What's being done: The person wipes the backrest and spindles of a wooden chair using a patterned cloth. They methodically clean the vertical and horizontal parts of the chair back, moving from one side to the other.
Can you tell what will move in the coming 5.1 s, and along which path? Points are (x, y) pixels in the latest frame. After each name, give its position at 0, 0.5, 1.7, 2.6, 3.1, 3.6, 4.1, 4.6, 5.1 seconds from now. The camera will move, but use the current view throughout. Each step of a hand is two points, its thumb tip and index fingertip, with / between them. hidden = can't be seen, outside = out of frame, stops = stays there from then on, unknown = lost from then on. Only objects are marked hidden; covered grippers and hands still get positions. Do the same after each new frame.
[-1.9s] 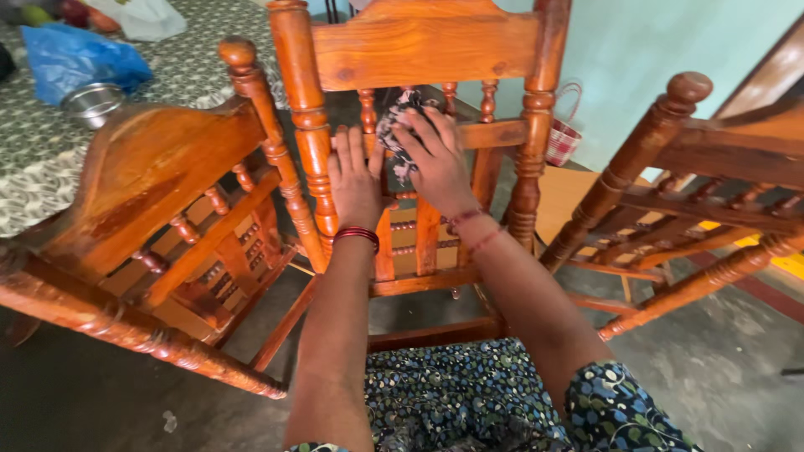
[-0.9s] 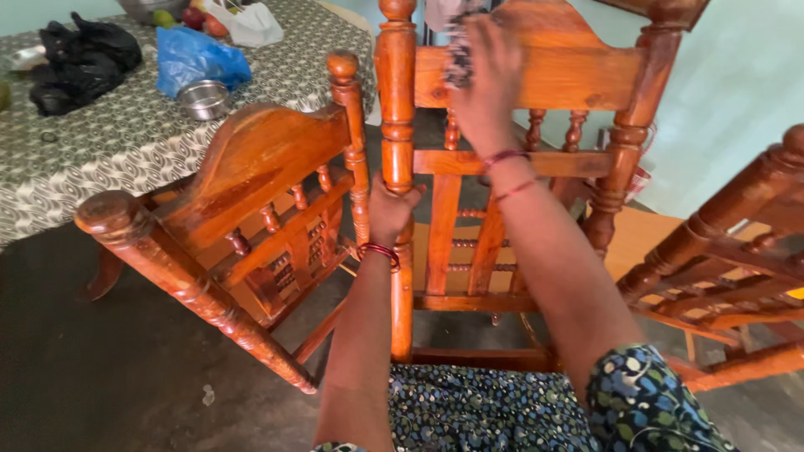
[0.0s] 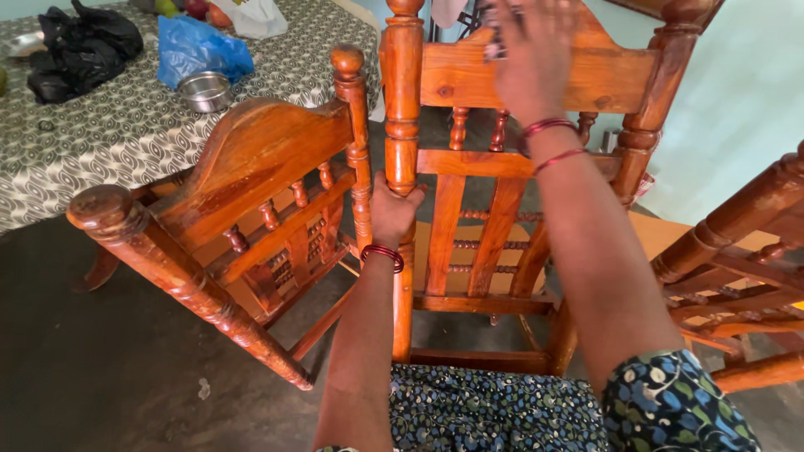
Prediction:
black and pink patterned cloth: (502, 31) (632, 43) (643, 98) (548, 223) (522, 163) (525, 157) (402, 182) (379, 209) (372, 227)
wooden spindle-back chair: (513, 164) (515, 164) (511, 161) (510, 161) (509, 164) (509, 165) (506, 161) (486, 170) (477, 185)
left hand: (425, 185)/(401, 176) (424, 185)/(397, 178) (425, 184)/(398, 179) (425, 186)/(397, 182) (423, 186)/(394, 183) (423, 186)/(395, 180) (418, 227)/(395, 195) (401, 234)/(369, 207) (390, 247)/(364, 231)
right hand: (503, 50)/(500, 3) (596, 69)/(645, 26) (631, 122)/(652, 85) (529, 241)/(544, 221) (520, 187)/(515, 161) (524, 168)/(535, 140) (387, 217)/(372, 192) (380, 236)/(360, 223) (372, 252)/(352, 243)

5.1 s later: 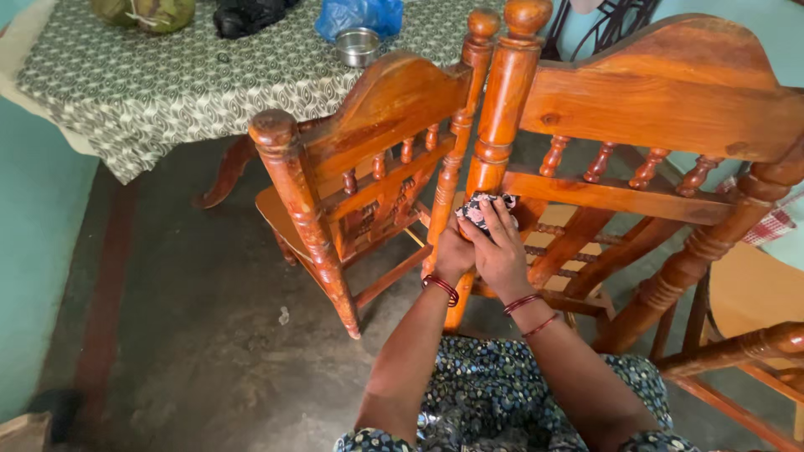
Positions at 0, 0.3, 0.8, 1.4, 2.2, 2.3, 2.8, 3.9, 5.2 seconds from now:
black and pink patterned cloth: (485, 210) (463, 231) (440, 268) (443, 276) (571, 153) (656, 164) (753, 245) outside (654, 241)
wooden spindle-back chair: (609, 197) (574, 211) (545, 253) (528, 272) (569, 286) (567, 286) (565, 294) (557, 294) (446, 349)
left hand: (492, 235)/(470, 212) (470, 248)/(453, 227) (446, 277)/(427, 249) (440, 294)/(417, 258) (517, 191)/(496, 148) (535, 189)/(508, 164) (505, 183)/(491, 162) (462, 192)/(426, 176) (274, 215)/(246, 203)
right hand: (477, 235)/(461, 220) (458, 255)/(443, 244) (446, 289)/(427, 281) (455, 296)/(448, 284) (560, 188)/(585, 166) (630, 182)/(657, 155) (734, 246)/(774, 225) (751, 189)/outside (615, 235)/(688, 238)

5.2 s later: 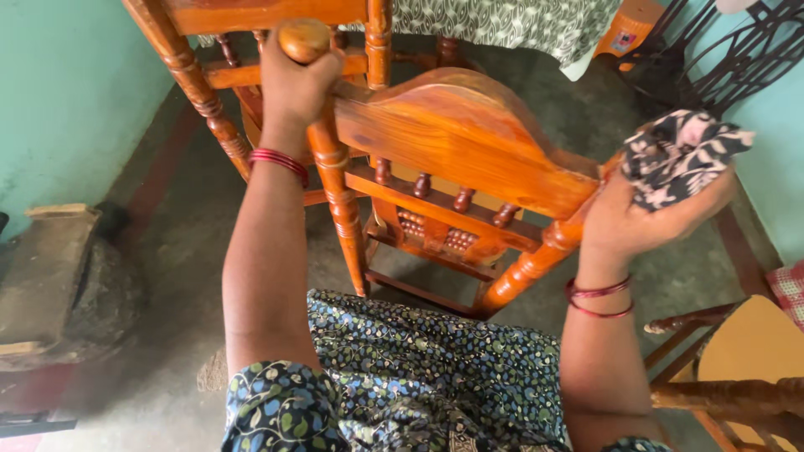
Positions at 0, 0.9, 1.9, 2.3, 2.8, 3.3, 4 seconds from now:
black and pink patterned cloth: (678, 157) (682, 92) (422, 68) (501, 88) (349, 102) (283, 83) (485, 136)
left hand: (336, 49)/(317, 32) (338, 72)/(300, 51) (293, 54)/(298, 51) (295, 55)/(299, 49) (251, 54)/(299, 64) (241, 68)/(295, 72) (323, 79)/(302, 65)
right hand: (644, 152)/(711, 148) (650, 100)/(719, 71) (409, 103)/(411, 69) (443, 119)/(489, 77) (330, 138)/(309, 109) (265, 83)/(264, 33) (470, 144)/(476, 118)

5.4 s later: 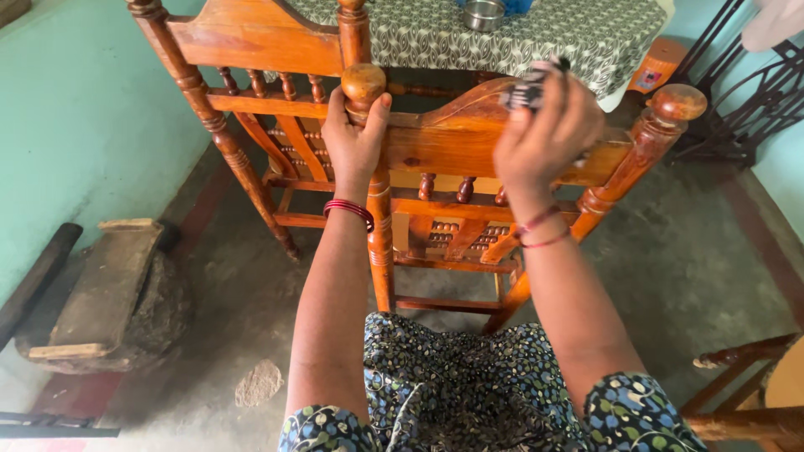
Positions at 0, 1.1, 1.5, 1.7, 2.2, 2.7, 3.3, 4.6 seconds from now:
black and pink patterned cloth: (538, 90) (471, 156) (488, 199) (527, 204) (507, 203) (548, 195) (565, 123) (678, 119)
left hand: (386, 96)/(364, 88) (390, 133)/(348, 110) (397, 137)/(353, 110) (396, 135)/(352, 108) (396, 134)/(353, 107) (397, 132)/(355, 106) (396, 135)/(354, 107) (392, 137)/(349, 108)
right hand: (528, 111)/(556, 74) (435, 173)/(455, 137) (483, 216)/(471, 200) (523, 222)/(524, 198) (500, 226)/(496, 199) (538, 207)/(535, 188) (521, 154)/(548, 121) (647, 107)/(651, 97)

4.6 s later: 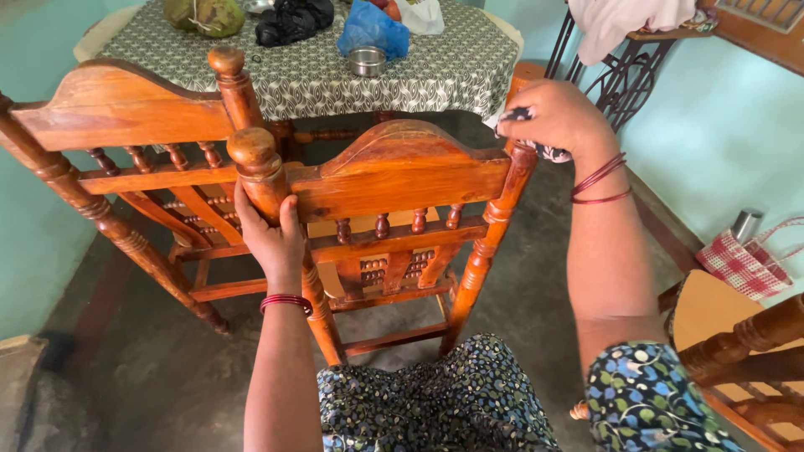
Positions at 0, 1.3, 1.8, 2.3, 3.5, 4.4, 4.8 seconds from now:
black and pink patterned cloth: (530, 134) (468, 135) (361, 157) (440, 132) (348, 192) (251, 178) (286, 225)
left hand: (291, 195)/(240, 176) (293, 194)/(241, 177) (288, 197)/(239, 178) (287, 198)/(240, 180) (249, 199)/(283, 190) (205, 222)/(257, 185) (215, 220)/(265, 200)
right hand: (504, 129)/(506, 119) (458, 153)/(463, 124) (287, 186)/(307, 171) (430, 140)/(440, 127) (303, 227)/(296, 195) (213, 224)/(194, 190) (267, 258)/(246, 241)

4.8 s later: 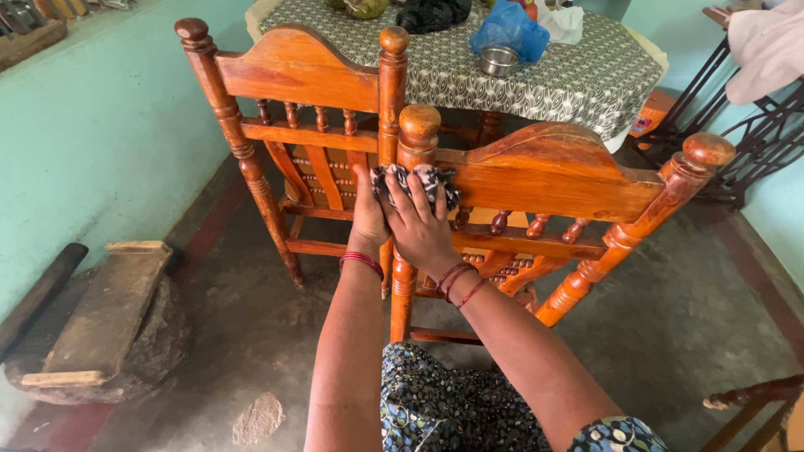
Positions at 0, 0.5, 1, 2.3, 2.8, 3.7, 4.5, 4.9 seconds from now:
black and pink patterned cloth: (417, 187) (437, 220) (412, 141) (639, 168) (592, 164) (632, 230) (648, 152) (643, 148)
wooden spindle-back chair: (515, 242) (517, 242) (520, 240) (495, 234) (506, 242) (512, 239) (521, 164) (515, 158)
left hand: (358, 169)/(398, 163) (417, 182)/(419, 165) (418, 181)/(415, 161) (414, 181)/(404, 161) (410, 187)/(405, 172) (411, 244)/(407, 246) (414, 179)/(404, 174) (400, 216)/(404, 213)
right hand: (394, 213)/(381, 192) (428, 236)/(416, 223) (382, 130)/(390, 123) (601, 182)/(626, 156) (520, 169)/(535, 134) (604, 224)/(665, 212) (625, 149)/(670, 126) (628, 153)/(645, 139)

